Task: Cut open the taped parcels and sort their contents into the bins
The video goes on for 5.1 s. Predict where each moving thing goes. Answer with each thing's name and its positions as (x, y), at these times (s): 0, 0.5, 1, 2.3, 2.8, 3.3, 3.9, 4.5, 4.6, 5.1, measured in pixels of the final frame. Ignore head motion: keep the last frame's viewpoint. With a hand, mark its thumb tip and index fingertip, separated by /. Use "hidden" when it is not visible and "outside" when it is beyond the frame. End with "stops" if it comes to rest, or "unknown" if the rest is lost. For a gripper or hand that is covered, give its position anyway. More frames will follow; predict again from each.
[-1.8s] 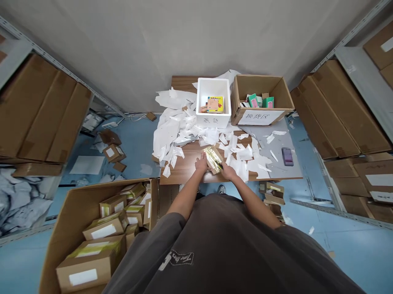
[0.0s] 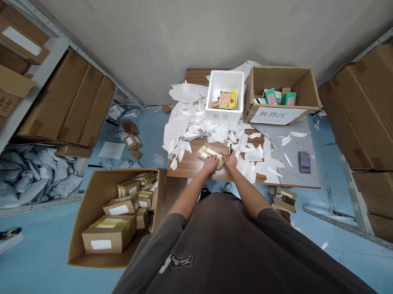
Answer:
small cardboard parcel with yellow tape: (211, 156) (209, 157) (209, 157) (211, 158) (210, 158) (211, 159) (208, 160) (207, 153) (204, 152) (202, 158)
yellow and black utility knife: (230, 150) (229, 150) (227, 167) (227, 169) (226, 168) (231, 166) (223, 152) (222, 150) (221, 147) (220, 157)
left hand: (214, 169)/(218, 161) (214, 168)/(218, 161) (213, 170)/(218, 160) (215, 159)/(216, 151) (215, 159)/(215, 151) (215, 158)/(214, 150) (199, 163)/(200, 155) (205, 164)/(210, 160) (206, 164)/(210, 157) (210, 168)/(210, 158)
right hand: (223, 157)/(231, 151) (222, 157)/(229, 151) (227, 167)/(227, 169) (227, 172)/(228, 168) (227, 171)/(228, 167) (225, 166)/(230, 165) (214, 152)/(221, 151) (214, 154)/(222, 149) (213, 153)/(221, 147) (219, 159)/(220, 163)

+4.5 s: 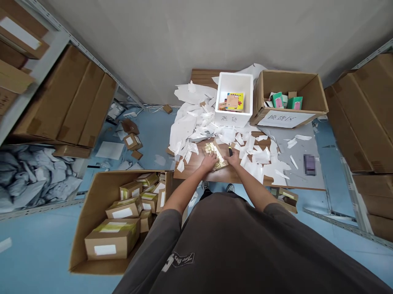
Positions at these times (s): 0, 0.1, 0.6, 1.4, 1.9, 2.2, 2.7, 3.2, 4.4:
yellow and black utility knife: (231, 152) (229, 148) (229, 159) (228, 171) (229, 168) stops
left hand: (214, 166)/(218, 161) (215, 166)/(218, 159) (219, 170)/(219, 160) (219, 170)/(219, 159) (215, 162)/(216, 151) (216, 159)/(215, 151) (217, 158)/(217, 153) (218, 160)/(218, 153) (217, 157)/(216, 151)
right hand: (223, 156)/(231, 151) (222, 155)/(229, 149) (229, 161)/(229, 165) (225, 171)/(228, 176) (231, 170)/(230, 172) (227, 171)/(229, 168) (229, 169)/(232, 168) (230, 169)/(234, 169) (227, 168)/(230, 167)

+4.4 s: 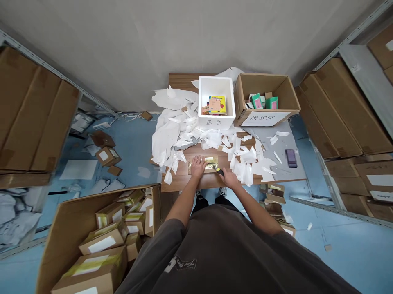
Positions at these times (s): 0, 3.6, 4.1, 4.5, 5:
yellow and black utility knife: (220, 171) hidden hidden hidden (225, 164)
left hand: (206, 164)/(204, 158) (205, 171)/(197, 155) (206, 173)/(199, 155) (205, 171)/(197, 154) (212, 177)/(204, 164)

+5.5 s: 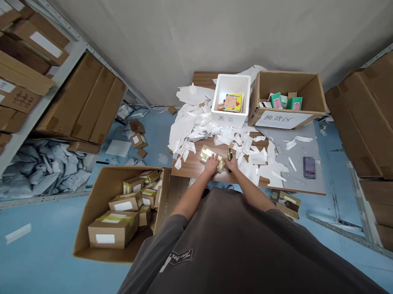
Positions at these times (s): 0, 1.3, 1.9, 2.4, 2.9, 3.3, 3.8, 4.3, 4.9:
yellow and black utility knife: hidden (227, 166) (227, 169) (227, 170) (235, 173) (230, 172) (229, 171) (254, 178) (227, 153)
left hand: (216, 170)/(219, 162) (215, 174)/(221, 161) (214, 175)/(220, 163) (214, 175)/(220, 164) (215, 175)/(219, 163) (214, 166)/(218, 154) (216, 161)/(217, 154) (216, 163)/(217, 156) (207, 163)/(202, 157)

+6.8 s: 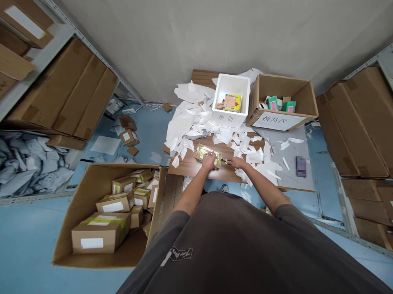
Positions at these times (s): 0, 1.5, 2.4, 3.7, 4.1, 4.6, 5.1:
yellow and black utility knife: (227, 161) (225, 165) (243, 166) (248, 169) stops
left hand: (214, 169)/(216, 156) (214, 159)/(215, 150) (214, 156)/(213, 151) (201, 163)/(196, 155) (202, 163)/(197, 157) (190, 160)/(186, 153) (199, 163)/(200, 160)
right hand: (223, 162)/(228, 166) (227, 165)/(225, 169) (241, 166)/(243, 166) (247, 164)/(248, 166) (242, 163)/(243, 162) (208, 164)/(212, 158) (215, 161)/(218, 152)

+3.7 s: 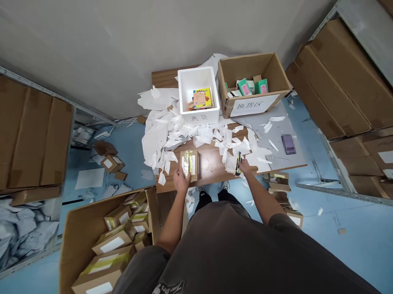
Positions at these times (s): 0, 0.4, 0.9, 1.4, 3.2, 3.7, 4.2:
small green and white product box: hidden hidden hidden (192, 167) hidden (186, 162) (179, 162)
left hand: (188, 173)/(181, 166) (189, 173)/(182, 168) (175, 175)/(169, 168) (186, 174)/(186, 171) (192, 180)/(193, 178) (188, 178)/(187, 175) (186, 176)/(173, 167)
right hand: (236, 159)/(238, 160) (230, 160)/(232, 158) (196, 172)/(199, 163) (202, 167)/(202, 157) unknown

